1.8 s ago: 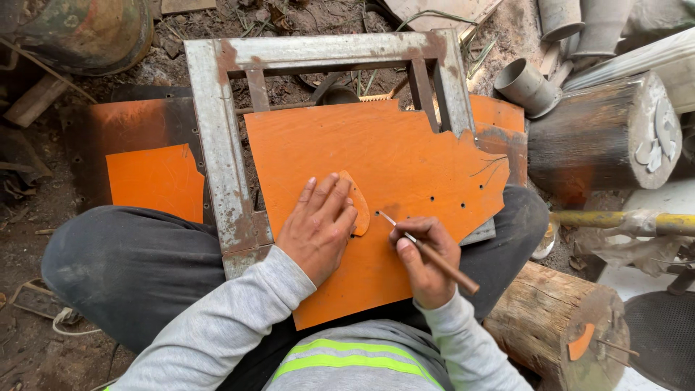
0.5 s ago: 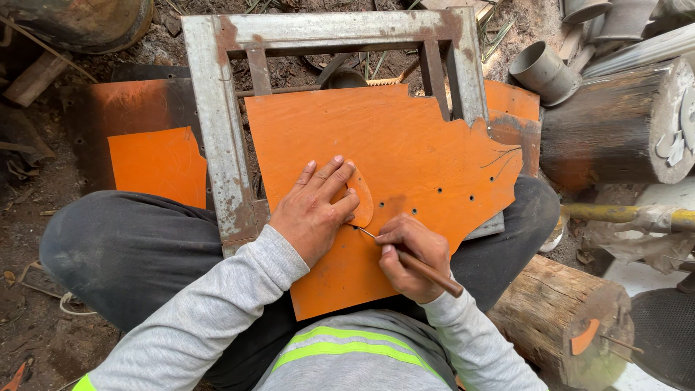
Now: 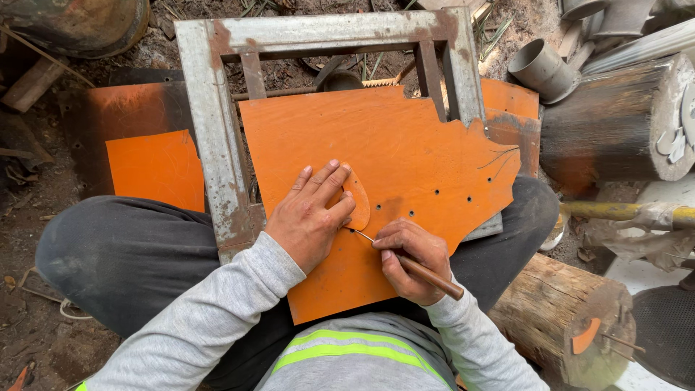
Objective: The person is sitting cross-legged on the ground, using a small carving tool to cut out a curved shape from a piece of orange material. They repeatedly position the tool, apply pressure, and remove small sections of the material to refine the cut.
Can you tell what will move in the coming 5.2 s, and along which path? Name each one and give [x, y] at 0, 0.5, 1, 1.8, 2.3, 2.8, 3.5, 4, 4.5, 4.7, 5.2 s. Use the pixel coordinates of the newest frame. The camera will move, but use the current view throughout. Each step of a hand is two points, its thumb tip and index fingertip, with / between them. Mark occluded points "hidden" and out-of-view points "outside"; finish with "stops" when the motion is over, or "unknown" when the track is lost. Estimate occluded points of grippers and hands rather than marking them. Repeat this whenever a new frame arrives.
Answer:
wooden-handled metal scribing tool: [413, 265] [418, 266] [415, 266] [419, 271] [427, 129] [349, 121] [346, 120] [392, 125] [393, 123] [370, 147] [330, 169]
small curved orange template: [357, 199] [358, 199] [358, 200] [359, 200] [341, 192] [341, 189] [340, 186] [341, 187] [341, 193] [342, 193] [341, 209]
left hand: [339, 218]/[346, 198] [335, 216]/[346, 198] [335, 214]/[347, 198] [338, 216]/[348, 201] [360, 224]/[351, 192] [362, 223]/[352, 192] [364, 223]/[356, 192] [362, 221]/[354, 188] [373, 228]/[354, 197] [378, 233]/[363, 201] [387, 235]/[377, 206]
right hand: [387, 249]/[382, 246] [390, 249]/[384, 247] [388, 247]/[383, 246] [396, 251]/[391, 248] [384, 149]/[381, 147] [330, 153]/[331, 155] [331, 149]/[335, 151] [365, 142]/[364, 149] [365, 141]/[365, 143] [346, 180]/[344, 176] [323, 202]/[326, 197]

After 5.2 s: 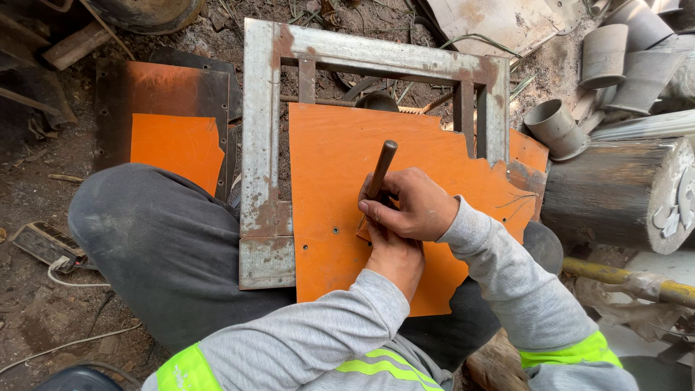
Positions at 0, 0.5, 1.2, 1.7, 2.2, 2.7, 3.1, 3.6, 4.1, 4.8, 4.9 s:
wooden-handled metal scribing tool: [378, 178] [377, 174] [420, 168] [530, 238] [523, 217] [521, 221] [515, 218] [512, 215] [514, 214] [443, 206] [468, 201]
small curved orange template: [366, 219] [366, 220] [371, 204] [322, 230] [310, 235] [291, 241] [279, 219] [393, 193] [403, 187] [425, 181] [450, 181]
large orange sheet with holes: [395, 204] [395, 204] [395, 204] [395, 204] [391, 213] [383, 215] [373, 216] [373, 217] [370, 218] [378, 215] [379, 215]
left hand: [407, 253]/[401, 222] [403, 254]/[401, 227] [399, 239]/[394, 209] [326, 272]/[324, 249] [312, 263]/[303, 239] [290, 265]/[278, 240] [249, 229]/[268, 208] [375, 178]/[393, 176] [357, 136]/[366, 129] [307, 112]/[309, 98] [293, 99]/[292, 83]
right hand: [365, 208]/[367, 204] [367, 205]/[372, 200] [389, 179]/[393, 175] [511, 212]/[507, 200] [520, 200]/[519, 188] [514, 205]/[511, 194] [510, 202]/[508, 193] [507, 196]/[504, 189] [513, 198]/[512, 189] [427, 196]/[442, 179] [451, 193]/[468, 175]

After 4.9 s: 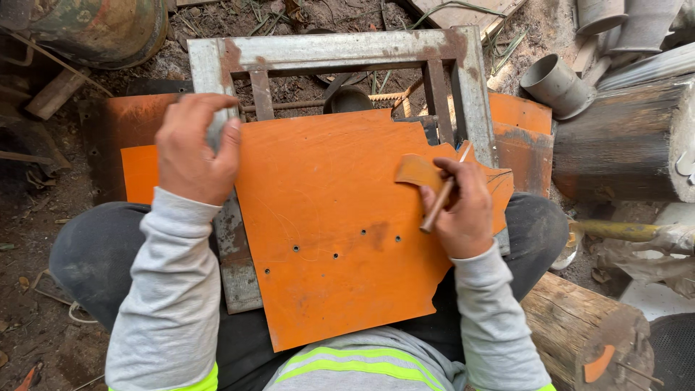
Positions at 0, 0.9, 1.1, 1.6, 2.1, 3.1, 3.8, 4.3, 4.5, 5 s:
wooden-handled metal scribing tool: [444, 192] [518, 200] [508, 194] [422, 238] [418, 232] [385, 223] [399, 249] stops
small curved orange template: [421, 174] [494, 170] [485, 160] [388, 214] [392, 207] [371, 236] [375, 214] stops
left hand: [234, 119]/[231, 103] [213, 120]/[213, 115] [214, 125]/[213, 118] [212, 132]/[210, 123] [218, 127]/[222, 123] [228, 128]/[230, 119] [327, 205]/[346, 190] [292, 174]/[303, 163] [310, 190]/[317, 179] [313, 206]/[330, 195]
right hand: [425, 185]/[439, 164] [508, 176]/[504, 169] [495, 167]/[494, 161] [407, 226]/[397, 217] [387, 225]/[396, 216] [377, 220]/[361, 198] [369, 254]/[380, 219] [370, 254]/[376, 225] stops

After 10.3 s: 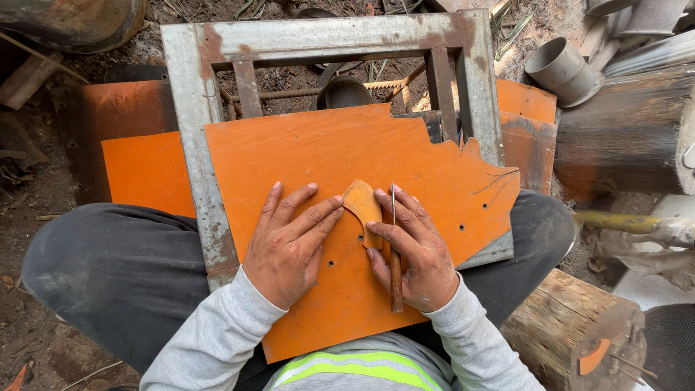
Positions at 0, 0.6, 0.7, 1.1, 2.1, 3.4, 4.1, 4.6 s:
wooden-handled metal scribing tool: [395, 252] [394, 250] [395, 251] [395, 251] [395, 253] [441, 182] [422, 167] [420, 166]
left hand: [317, 239]/[337, 211] [333, 246]/[356, 214] [340, 247]/[356, 215] [355, 249]/[361, 225] [327, 220]/[332, 200] [370, 254]/[359, 214] [372, 245]/[358, 223] [370, 246]/[358, 227]
right hand: [371, 252]/[370, 227] [371, 250]/[369, 226] [372, 250]/[369, 225] [372, 251]/[370, 226] [372, 250]/[371, 227] [402, 181]/[398, 175] [384, 171]/[376, 172] [382, 170]/[374, 173]

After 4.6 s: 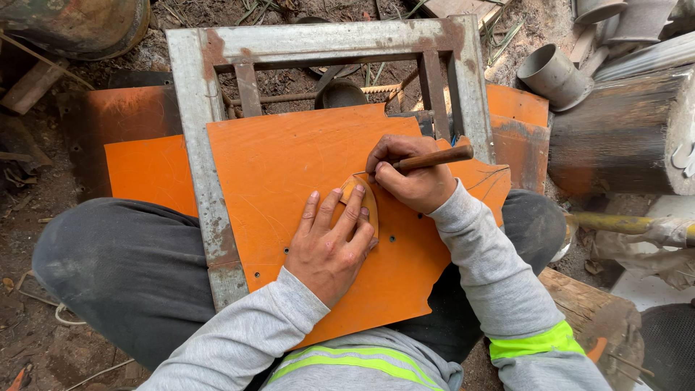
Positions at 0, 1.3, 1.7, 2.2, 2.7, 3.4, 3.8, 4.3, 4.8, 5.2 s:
wooden-handled metal scribing tool: [418, 162] [427, 276] [419, 300] [438, 277] [454, 243] [415, 266] [455, 268] [425, 283] [451, 253] [430, 255]
small curved orange template: [364, 203] [364, 206] [365, 208] [365, 206] [241, 176] [356, 244] [341, 269] [305, 214] [355, 209] [358, 207]
left hand: [371, 239]/[359, 222] [371, 242]/[363, 216] [370, 242]/[362, 216] [373, 245]/[365, 210] [273, 199]/[220, 149] [344, 256]/[376, 252] [333, 284]/[343, 249] [285, 235]/[313, 193] [336, 237]/[352, 190] [337, 234]/[348, 190]
right hand: [381, 166]/[374, 170] [405, 247]/[396, 245] [402, 269]/[393, 264] [416, 243]/[408, 235] [437, 207]/[420, 214] [371, 253]/[382, 245] [424, 236]/[422, 230] [400, 252]/[396, 245] [431, 218]/[430, 213] [400, 238]/[406, 220]

